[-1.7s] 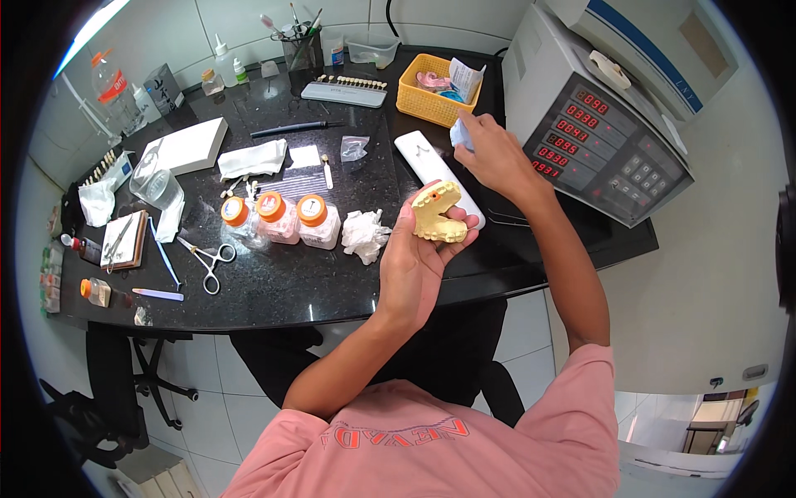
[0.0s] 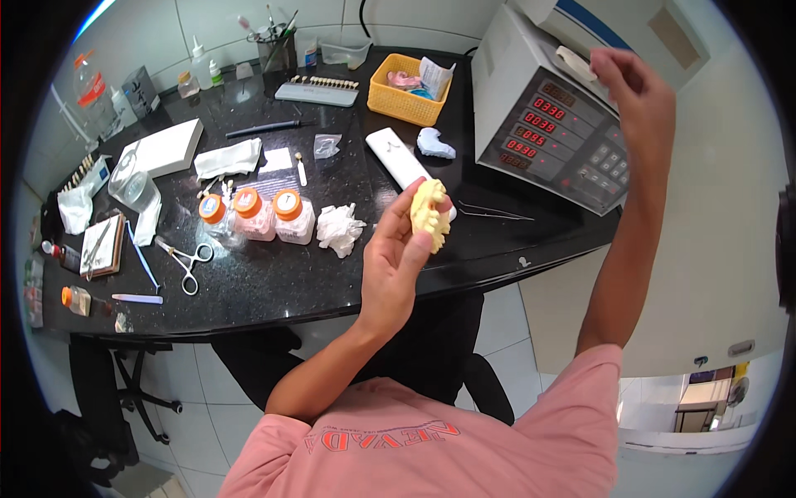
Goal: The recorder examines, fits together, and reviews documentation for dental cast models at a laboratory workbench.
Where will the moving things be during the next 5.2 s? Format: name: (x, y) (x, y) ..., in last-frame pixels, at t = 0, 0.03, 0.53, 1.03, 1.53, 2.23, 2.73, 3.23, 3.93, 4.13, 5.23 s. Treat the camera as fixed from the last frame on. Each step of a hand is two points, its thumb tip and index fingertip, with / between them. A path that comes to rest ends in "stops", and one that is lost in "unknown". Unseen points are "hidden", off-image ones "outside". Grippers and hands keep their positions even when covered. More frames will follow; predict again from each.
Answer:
yellow dental cast: (430, 214) (429, 220) (407, 259) (420, 273) (419, 277) (414, 284) (412, 285) (410, 286) (413, 289) (414, 287) (365, 206)
small dental crown on a metal post: hidden hidden (442, 262) (441, 275) (441, 277) (435, 285) (433, 283) (438, 288) (433, 293) (433, 290) (380, 198)
left hand: (430, 224)/(425, 182) (432, 236)/(421, 187) (424, 294)/(391, 228) (435, 308)/(405, 237) (433, 310)/(404, 240) (429, 318)/(400, 249) unknown
right hand: (602, 59)/(600, 60) (593, 73)/(590, 74) (448, 264)/(445, 247) (449, 280)/(445, 261) (449, 284)/(446, 263) (443, 288)/(441, 272) (443, 287)/(439, 271) (448, 291)/(446, 275) (440, 301)/(439, 281) (440, 297)/(440, 278) (390, 200)/(382, 188)

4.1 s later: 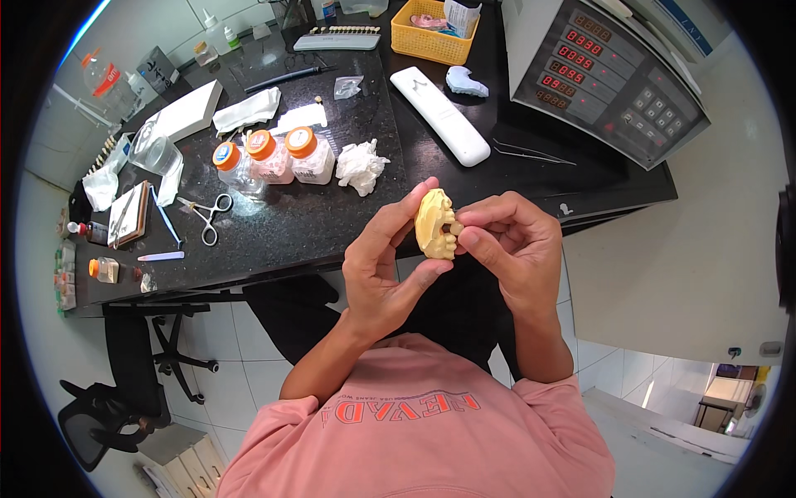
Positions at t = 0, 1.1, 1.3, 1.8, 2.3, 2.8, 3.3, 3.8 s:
yellow dental cast: (435, 225) (381, 141) (387, 143) (391, 147) (397, 149) (361, 184) (353, 186) (351, 186)
small dental crown on a metal post: (456, 228) (398, 132) (404, 136) (410, 141) (416, 135) (413, 131) (407, 158) (404, 157)
left hand: (452, 267)/(420, 185) (409, 163)/(358, 121) (414, 167)/(364, 122) (419, 173)/(368, 121) (424, 176)/(374, 123) (402, 171)/(385, 155) (396, 170)/(373, 160) (392, 168)/(370, 158)
right hand: (464, 235)/(464, 215) (408, 133)/(399, 122) (414, 135)/(405, 124) (421, 142)/(410, 129) (425, 132)/(410, 121) (421, 127)/(405, 118) (417, 155)/(401, 147) (413, 160)/(398, 149)

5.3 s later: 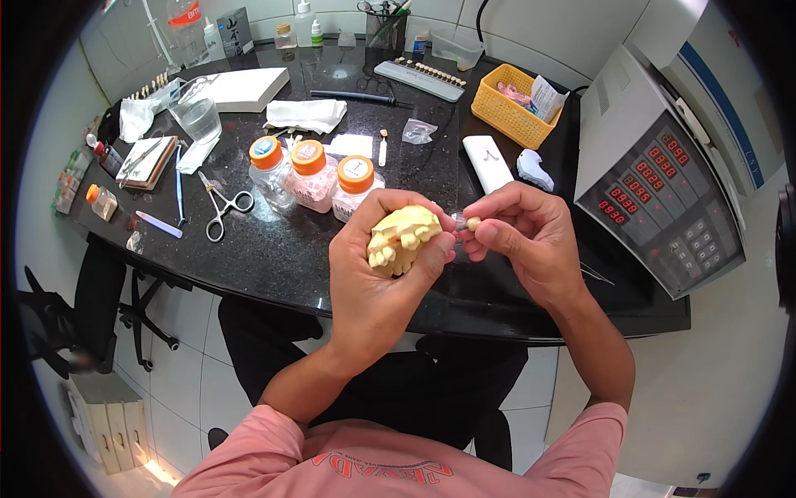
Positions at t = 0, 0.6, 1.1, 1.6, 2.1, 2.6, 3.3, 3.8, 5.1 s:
yellow dental cast: (402, 239) (421, 234) (423, 236) (426, 244) (423, 247) (425, 246) (436, 234) (412, 232) (400, 238)
small dental crown on a metal post: (473, 224) (481, 208) (482, 214) (483, 213) (482, 214) (487, 218) (479, 223) (474, 227) (463, 235)
left hand: (452, 237)/(438, 213) (416, 228)/(421, 180) (418, 223)/(426, 184) (417, 222)/(432, 196) (434, 228)/(442, 202) (439, 246)/(444, 204) (434, 251)/(446, 190) (453, 234)/(437, 190) (455, 238)/(432, 208)
right hand: (479, 231)/(465, 212) (488, 215)/(475, 196) (488, 219)/(476, 201) (491, 217)/(476, 201) (491, 216)/(476, 203) (488, 227)/(479, 206) (476, 264)/(441, 215) (478, 237)/(479, 215) (465, 245)/(461, 220)

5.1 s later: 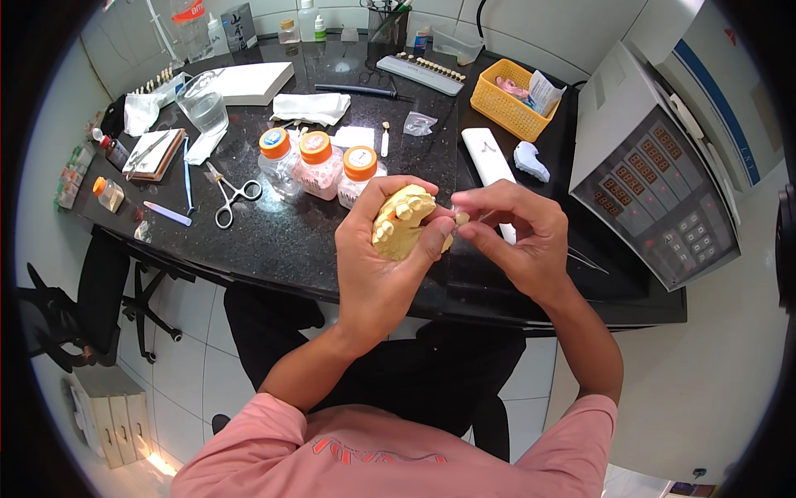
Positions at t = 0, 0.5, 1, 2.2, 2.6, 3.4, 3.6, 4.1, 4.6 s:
yellow dental cast: (403, 222) (401, 224) (418, 239) (418, 247) (422, 248) (419, 238) (422, 237) stops
small dental crown on a metal post: (461, 219) (458, 221) (476, 250) (476, 253) (477, 255) (475, 247) (475, 249) (477, 250) hidden
left hand: (454, 221)/(432, 194) (451, 219)/(432, 199) (460, 243)/(447, 216) (462, 260)/(450, 218) (462, 259)/(451, 222) (458, 248)/(452, 212) (460, 249)/(454, 212) (461, 253)/(458, 215) (463, 250)/(461, 217)
right hand: (463, 229)/(460, 205) (506, 239)/(510, 232) (463, 262)/(475, 234) (467, 264)/(477, 241) (467, 266)/(479, 244) (471, 257)/(485, 233) (472, 258)/(487, 230) (475, 257)/(490, 230) unknown

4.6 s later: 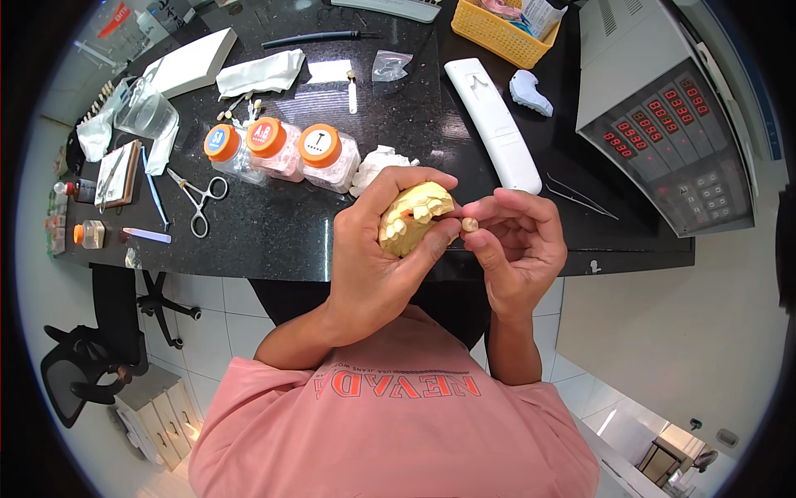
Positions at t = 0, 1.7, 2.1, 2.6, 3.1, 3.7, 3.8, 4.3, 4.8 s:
yellow dental cast: (413, 217) (410, 218) (406, 217) (419, 201) (456, 203) stops
small dental crown on a metal post: hidden (470, 222) (468, 220) (484, 214) (486, 210) (474, 213) stops
left hand: (454, 222)/(449, 185) (452, 226)/(448, 186) (451, 225)/(443, 186) (432, 219)/(423, 150) (465, 241)/(467, 154) (469, 246)/(465, 162) stops

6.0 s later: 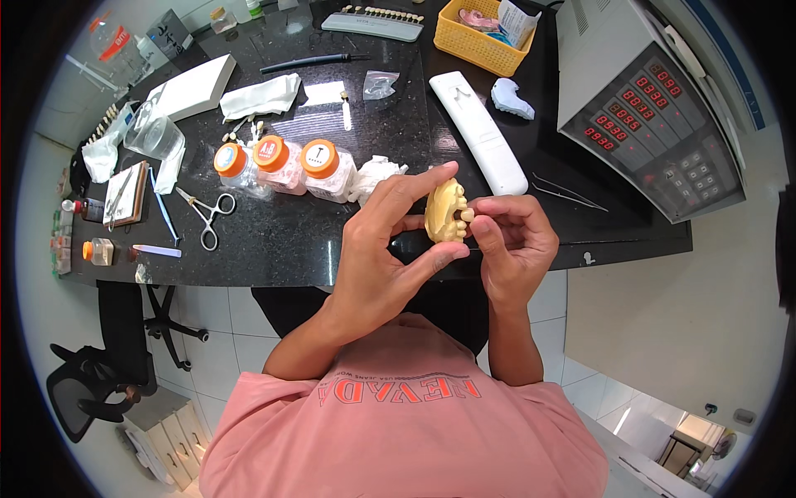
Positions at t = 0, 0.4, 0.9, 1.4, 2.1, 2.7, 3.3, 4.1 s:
yellow dental cast: (445, 212) (447, 215) (451, 215) (440, 202) (450, 206) (490, 56) (485, 25) (451, 4)
small dental crown on a metal post: (466, 215) (469, 215) (472, 215) (477, 213) stops
printed paper slip: (517, 24) (517, 24) (517, 24) (517, 24) (517, 24) (517, 24) (512, 11) outside
left hand: (468, 250)/(451, 167) (471, 253)/(452, 168) (473, 251)/(453, 170) (453, 235)/(428, 158) (440, 223)/(439, 160) (443, 218)/(418, 141) (463, 234)/(470, 188) (460, 239)/(469, 203)
right hand: (474, 221)/(481, 204) (481, 220)/(480, 204) (479, 219)/(482, 204) (490, 211)/(491, 195) (485, 239)/(502, 190) (488, 85)/(506, 23) (486, 41)/(498, 22) outside

